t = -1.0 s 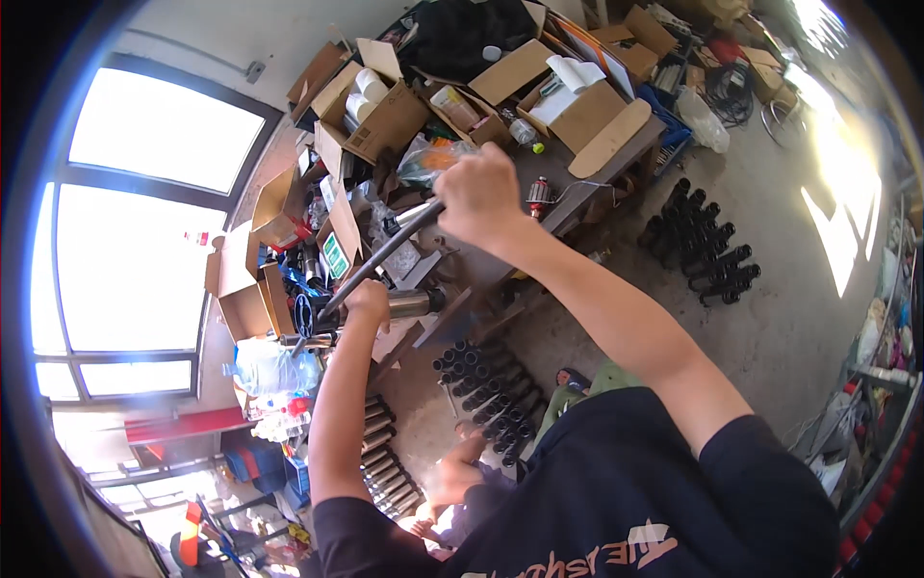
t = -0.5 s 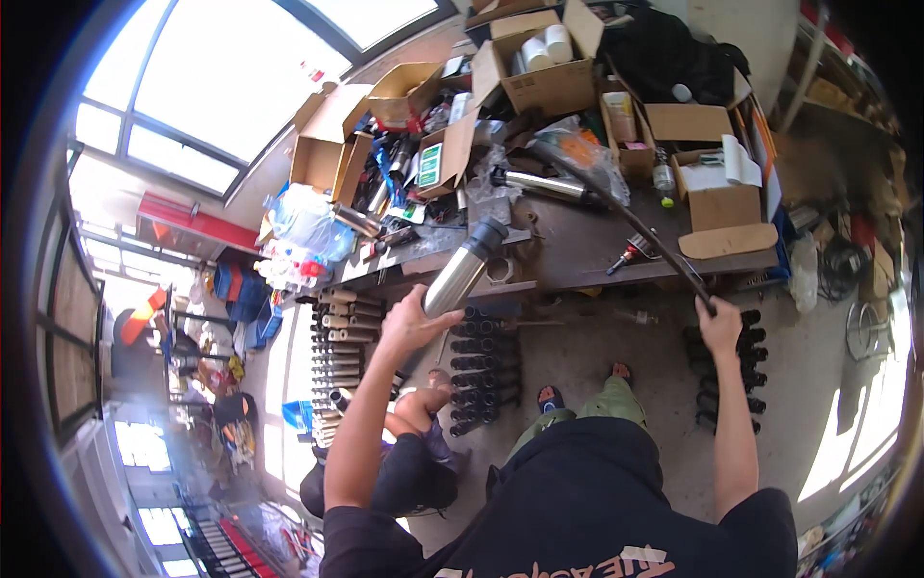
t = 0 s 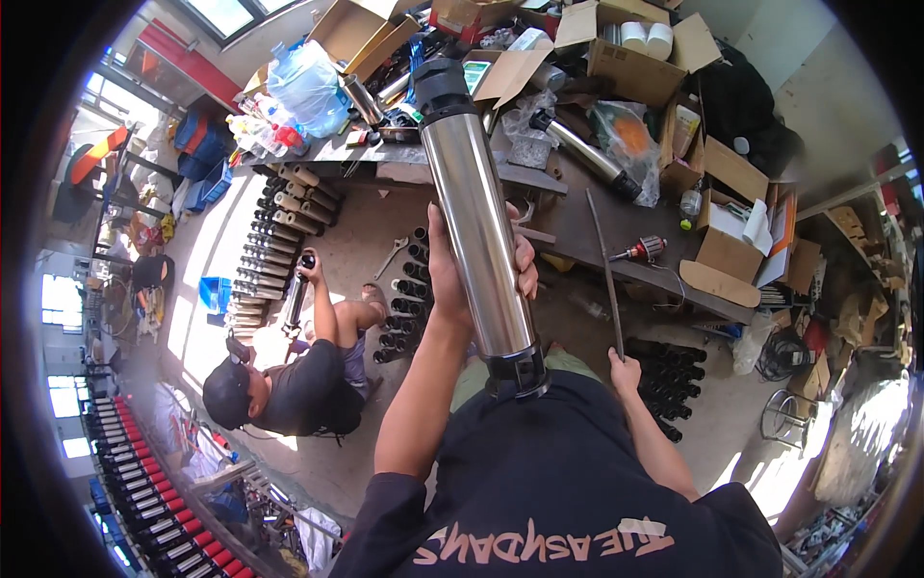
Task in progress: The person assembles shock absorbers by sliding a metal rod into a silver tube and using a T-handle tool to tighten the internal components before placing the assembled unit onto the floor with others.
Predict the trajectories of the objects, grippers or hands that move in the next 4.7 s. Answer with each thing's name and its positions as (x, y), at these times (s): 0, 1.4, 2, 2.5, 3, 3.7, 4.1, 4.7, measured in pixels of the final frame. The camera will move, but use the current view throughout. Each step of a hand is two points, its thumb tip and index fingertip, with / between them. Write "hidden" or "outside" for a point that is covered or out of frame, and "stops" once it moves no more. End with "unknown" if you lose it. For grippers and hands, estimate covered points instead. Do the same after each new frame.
long dark metal rod: (605, 275) (594, 270) (599, 273) (602, 254) (614, 174) (620, 292) (587, 280) (574, 226)
silver tube with black end caps: (478, 231) (480, 206) (496, 228) (482, 180) (525, 151) (482, 177) (460, 192) (454, 185)
left hand: (426, 210)/(516, 212) (451, 178)/(499, 185) (472, 199)/(518, 216) (481, 169)/(508, 177) (511, 144)/(527, 146) (448, 173)/(506, 157) (432, 187)/(491, 168) (432, 171)/(481, 190)
right hand: (610, 349)/(613, 367) (592, 348)/(591, 359) (601, 350)/(602, 367) (636, 356)/(642, 374) (718, 250)/(731, 257) (631, 376)/(633, 391) (597, 353)/(599, 371) (569, 301)/(571, 303)

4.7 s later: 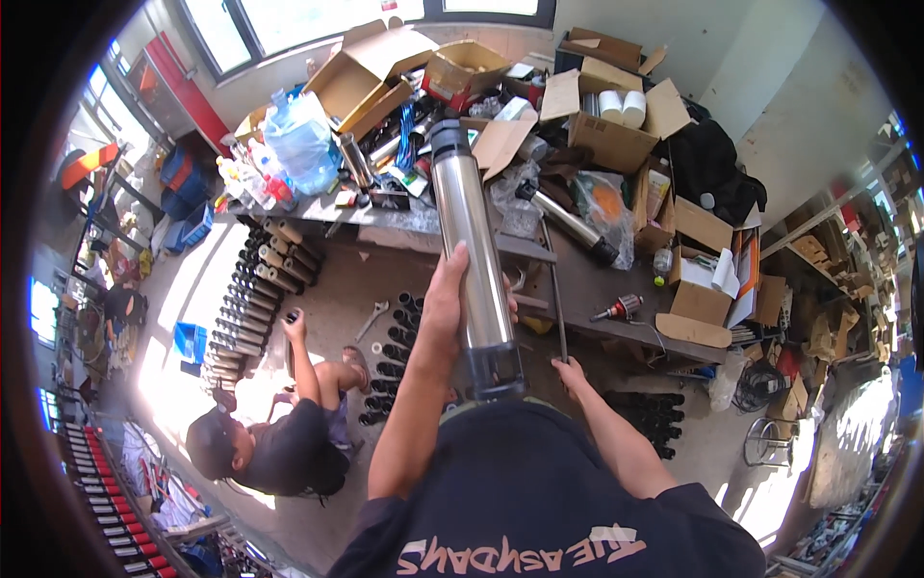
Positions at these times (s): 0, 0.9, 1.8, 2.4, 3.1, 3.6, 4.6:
long dark metal rod: (557, 289) (557, 300) (557, 300) (557, 300) (557, 300) (560, 305) (565, 316)
silver tube with black end caps: (472, 257) (483, 261) (483, 258) (636, 437) (611, 456) hidden hidden
left hand: (455, 244)/(493, 262) (456, 251)/(503, 254) (457, 257)/(516, 284) (618, 453)/(635, 432) (540, 462)/(537, 458) (454, 351)/(448, 338) (400, 476)/(395, 458)
right hand: (552, 359)/(555, 361) (580, 354)/(577, 359) (590, 386)/(586, 392) (647, 442)/(662, 441) (616, 462)/(626, 469) (619, 390)/(620, 392) (573, 396)/(568, 400)

